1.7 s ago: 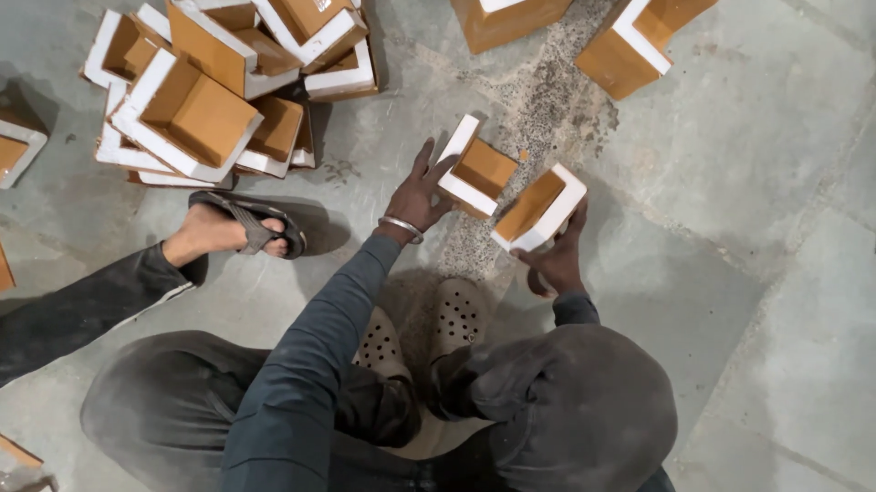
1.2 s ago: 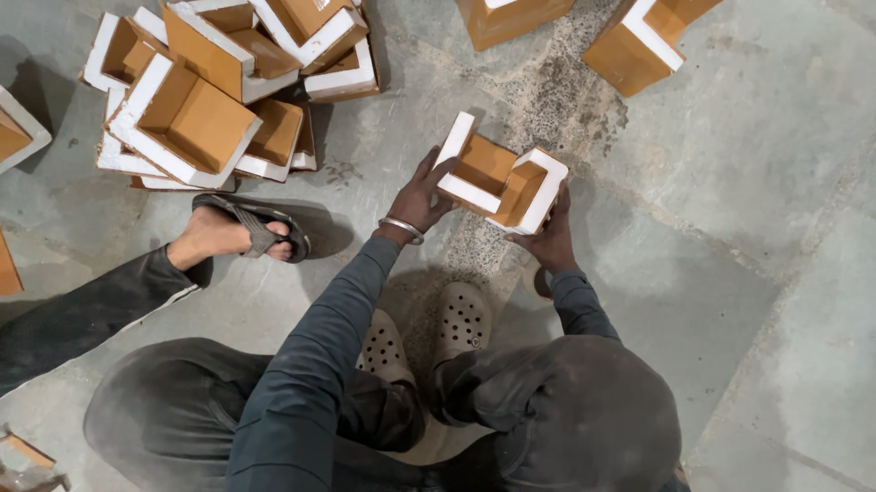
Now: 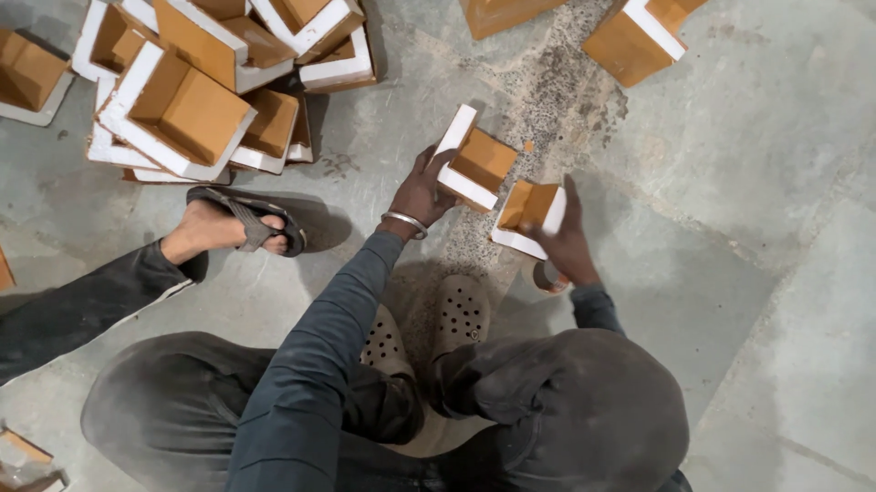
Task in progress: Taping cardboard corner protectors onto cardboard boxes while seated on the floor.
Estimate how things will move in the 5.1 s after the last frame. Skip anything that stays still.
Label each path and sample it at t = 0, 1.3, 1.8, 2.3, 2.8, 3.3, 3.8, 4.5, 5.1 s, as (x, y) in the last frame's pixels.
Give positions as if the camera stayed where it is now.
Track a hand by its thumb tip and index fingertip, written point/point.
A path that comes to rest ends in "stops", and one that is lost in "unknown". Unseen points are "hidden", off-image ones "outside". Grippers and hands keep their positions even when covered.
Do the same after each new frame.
larger foam-lined cardboard corner protector: (475, 159) (475, 161) (471, 161) (467, 162) (454, 178) (458, 168) (461, 168) (457, 170) (451, 162)
smaller foam-lined cardboard corner protector: (528, 217) (536, 184) (523, 182) (522, 183) (517, 192) (517, 181) (519, 180) (510, 193) (503, 188)
left hand: (457, 205)/(452, 149) (458, 203)/(451, 152) (461, 205)/(450, 153) (456, 204)/(449, 150) (461, 166)/(404, 128) (464, 159)/(420, 148) (468, 159)/(422, 144) (462, 164)/(420, 145) (482, 185)/(424, 130)
right hand: (529, 224)/(568, 176) (546, 187)/(577, 144) (527, 183)/(554, 137) (524, 190)/(556, 144) (508, 193)/(534, 152) (519, 170)/(526, 156) (522, 171)/(527, 157) (506, 185)/(520, 171) (503, 183)/(523, 173)

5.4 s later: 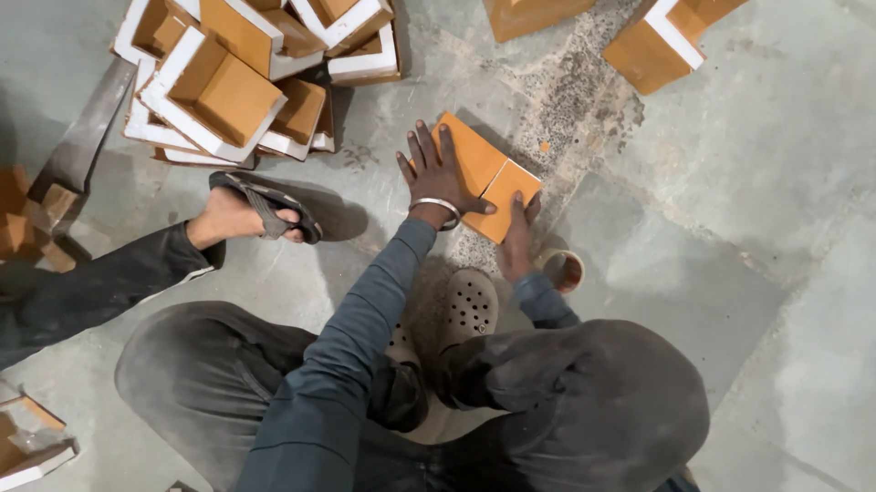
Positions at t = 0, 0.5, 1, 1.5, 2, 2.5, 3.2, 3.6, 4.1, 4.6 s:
roll of clear packing tape: (560, 271) (555, 263) (561, 221) (551, 195) (567, 233) (541, 222) (542, 219) (544, 218) (543, 220) (552, 223)
left hand: (493, 213)/(437, 125) (495, 206)/(443, 121) (492, 200)/(463, 121) (532, 173)/(535, 151) (420, 102)/(417, 101) (410, 118)/(411, 123) (418, 139)/(403, 144) (448, 145)/(433, 138) (473, 157)/(424, 126) (459, 139)/(433, 151)
right hand: (522, 196)/(527, 184) (548, 299)/(553, 282) (569, 246)/(574, 233) (549, 214)/(551, 198) (551, 215)/(555, 210) (541, 221)/(547, 225) (542, 223)/(547, 227) (541, 221)/(547, 228) (534, 220)/(542, 225) (549, 215)/(550, 223)

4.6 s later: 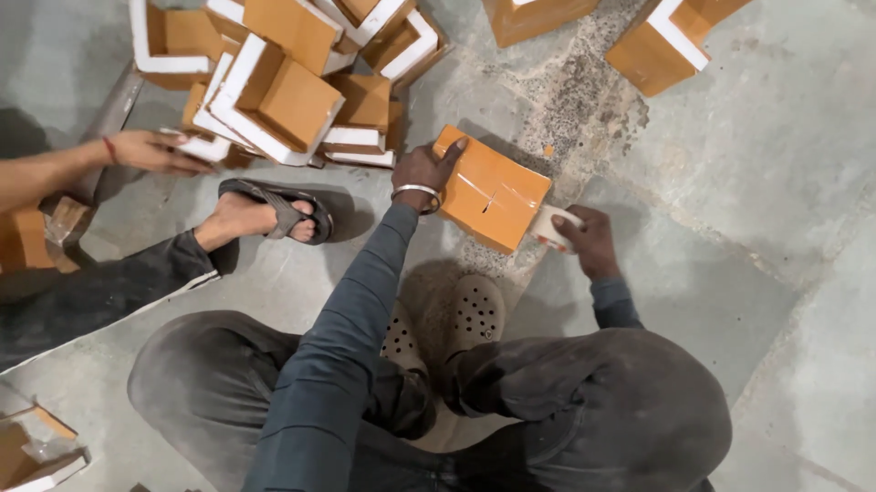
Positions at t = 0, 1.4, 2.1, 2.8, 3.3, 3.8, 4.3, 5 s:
larger foam-lined cardboard corner protector: (468, 175) (460, 179) (442, 193) (442, 193) (442, 193) (442, 193) (431, 193) (445, 198)
smaller foam-lined cardboard corner protector: (517, 209) (475, 158) (451, 161) (451, 161) (451, 161) (439, 163) (446, 155) (459, 159)
roll of clear packing tape: (556, 228) (533, 220) (539, 233) (544, 245) hidden hidden hidden (551, 276)
left hand: (464, 144)/(438, 157) (481, 216)/(419, 135) (510, 203)/(505, 197) (504, 200)/(502, 200) (509, 194)/(505, 198) (496, 260)/(492, 245) (452, 195)/(425, 99) (459, 202)/(437, 98)
right hand: (554, 220)/(555, 229) (514, 208)/(512, 208) (499, 214)/(521, 176) (518, 249)/(515, 237) (542, 217)/(542, 186) (467, 195)/(446, 172) (480, 181)/(452, 166) (471, 211)/(467, 182)

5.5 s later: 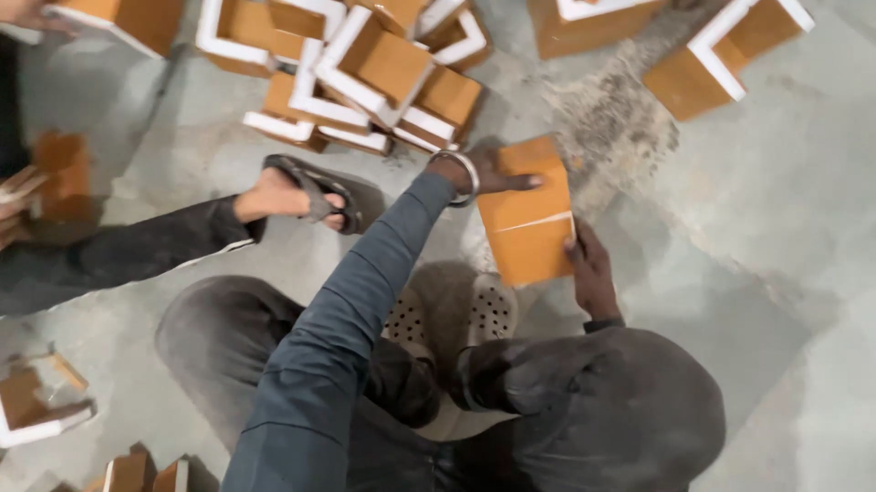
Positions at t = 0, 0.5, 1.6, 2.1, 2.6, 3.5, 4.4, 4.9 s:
larger foam-lined cardboard corner protector: (532, 249) (534, 233) (533, 221) (533, 221) (533, 221) (549, 221) (523, 169) (517, 155)
smaller foam-lined cardboard corner protector: (523, 183) (510, 178) (500, 169) (500, 169) (500, 169) (513, 175) (513, 206) (491, 190)
roll of clear packing tape: (587, 291) (587, 291) (575, 206) (587, 264) (576, 259) (584, 271) (545, 191) (555, 230)
left hand: (537, 187)/(500, 159) (537, 221)/(493, 147) (573, 194)/(573, 174) (483, 122)/(477, 123) (488, 134)/(487, 144) (529, 163)/(495, 175) (526, 234)/(488, 139) (569, 257)/(555, 175)
right hand: (566, 239)/(565, 216) (552, 201)/(553, 193) (560, 235)/(563, 207) (588, 255)/(590, 256) (570, 260)/(577, 271) (590, 268)/(588, 270) (552, 185)/(556, 176) (545, 209)/(544, 206)

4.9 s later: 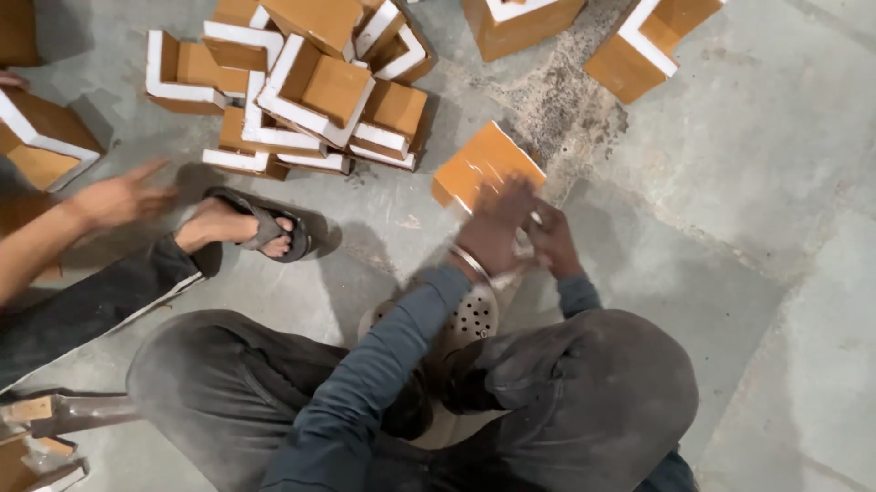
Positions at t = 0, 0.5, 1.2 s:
left hand: (547, 260)/(522, 182) (534, 236)/(539, 206) (524, 221)/(519, 214)
right hand: (520, 215)/(518, 212) (508, 217)/(517, 194) (508, 226)/(512, 220)

